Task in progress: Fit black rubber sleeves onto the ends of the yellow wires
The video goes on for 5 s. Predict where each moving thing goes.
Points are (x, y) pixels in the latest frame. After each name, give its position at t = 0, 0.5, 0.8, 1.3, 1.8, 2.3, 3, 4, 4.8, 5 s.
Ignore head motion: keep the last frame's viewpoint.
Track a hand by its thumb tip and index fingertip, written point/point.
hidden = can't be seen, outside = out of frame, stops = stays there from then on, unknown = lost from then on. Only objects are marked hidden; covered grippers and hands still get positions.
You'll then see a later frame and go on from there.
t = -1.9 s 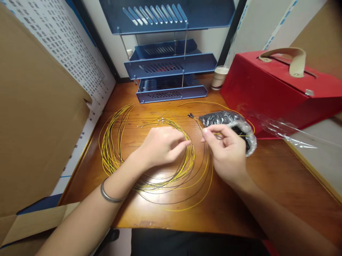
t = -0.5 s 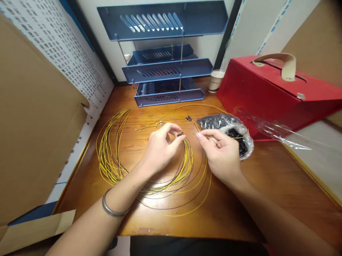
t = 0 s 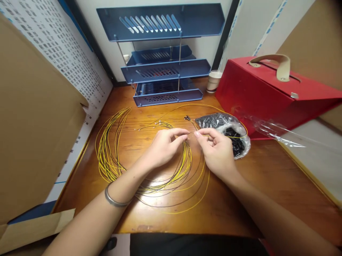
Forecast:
left hand: (189, 136)/(192, 135) (189, 140)/(186, 140) (188, 139)/(187, 136) (188, 140)/(189, 137) (187, 140)/(188, 137) (188, 140)/(188, 137) (187, 141)/(190, 138) (187, 141)/(190, 138) (187, 140)/(188, 138) (188, 143)/(190, 139)
right hand: (195, 134)/(195, 137) (193, 138)/(193, 142) (195, 138)/(195, 141) (193, 139)/(194, 142) (195, 138)/(195, 141) (195, 138)/(194, 141) (194, 139)/(193, 142) (191, 139)/(192, 141) (192, 139)/(194, 140) (192, 140)/(193, 144)

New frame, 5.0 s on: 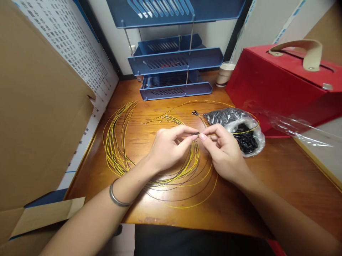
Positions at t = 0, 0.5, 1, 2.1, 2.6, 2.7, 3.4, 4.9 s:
single yellow wire: (213, 134) (214, 134) (215, 134) (206, 136) (184, 125) (185, 129) (181, 129) (180, 134)
black rubber sleeve: (196, 134) (196, 133) (197, 133) (193, 134) (195, 136) (193, 136) (193, 138) (190, 142)
left hand: (196, 137)/(199, 134) (194, 136)/(198, 134) (194, 134)/(198, 133) (189, 127)/(186, 139) (195, 134)/(184, 147) (191, 130)/(182, 146) (177, 120)/(174, 137) (178, 121)/(174, 142)
right hand: (200, 135)/(202, 138) (200, 133)/(204, 136) (201, 133)/(204, 136) (194, 139)/(193, 136) (194, 140)/(193, 138) (194, 141)/(194, 139) (194, 143)/(194, 141) (192, 146)/(192, 145)

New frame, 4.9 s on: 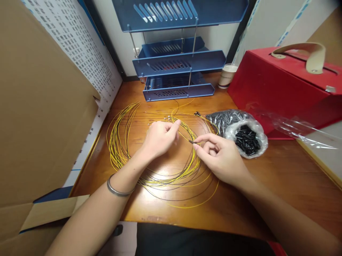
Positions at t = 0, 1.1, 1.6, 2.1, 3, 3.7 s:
single yellow wire: (183, 135) (183, 138) (184, 136) (189, 141) (191, 136) (194, 138)
black rubber sleeve: (192, 142) (192, 144) (191, 141) (193, 143) (198, 134) (200, 136)
left hand: (181, 121)/(176, 142) (181, 126)/(169, 142) (184, 130)/(179, 147) (188, 143)/(189, 143) (189, 139)/(188, 141) (190, 143)/(187, 145)

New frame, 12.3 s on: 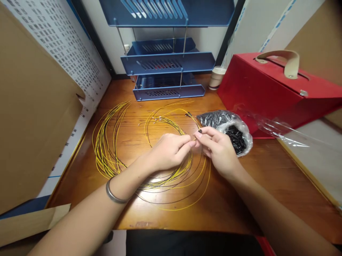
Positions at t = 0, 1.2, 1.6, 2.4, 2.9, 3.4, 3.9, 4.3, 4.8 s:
left hand: (194, 145)/(186, 154) (192, 147)/(178, 155) (190, 148)/(180, 156) (194, 144)/(185, 154) (191, 142)/(190, 145) (191, 144)/(190, 153) (191, 146)/(191, 152) (189, 148)/(189, 153) (192, 146)/(187, 153)
right hand: (194, 134)/(196, 138) (197, 129)/(196, 134) (195, 130)/(194, 134) (197, 129)/(195, 132) (192, 132)/(193, 137) (190, 135)/(187, 138) (191, 134)/(187, 137) (193, 132)/(190, 135) (191, 134)/(191, 138)

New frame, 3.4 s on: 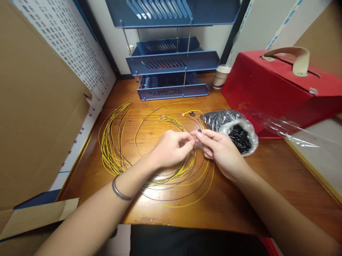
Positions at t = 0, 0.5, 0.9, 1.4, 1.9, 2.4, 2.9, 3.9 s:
single yellow wire: (196, 139) (196, 138) (197, 139) (197, 139) (198, 137) (199, 139) (197, 138) (195, 128)
left hand: (194, 143)/(194, 151) (194, 145)/(194, 151) (193, 147)/(193, 152) (196, 145)/(190, 152) (198, 142)/(190, 152) (198, 148)/(187, 155) (198, 143)/(193, 150) (194, 131)/(192, 127)
right hand: (194, 133)/(191, 137) (195, 133)/(191, 136) (197, 131)/(194, 134) (195, 132)/(195, 137) (196, 131)/(195, 135) (200, 130)/(198, 135) (194, 134)/(195, 138) (195, 135)/(194, 133)

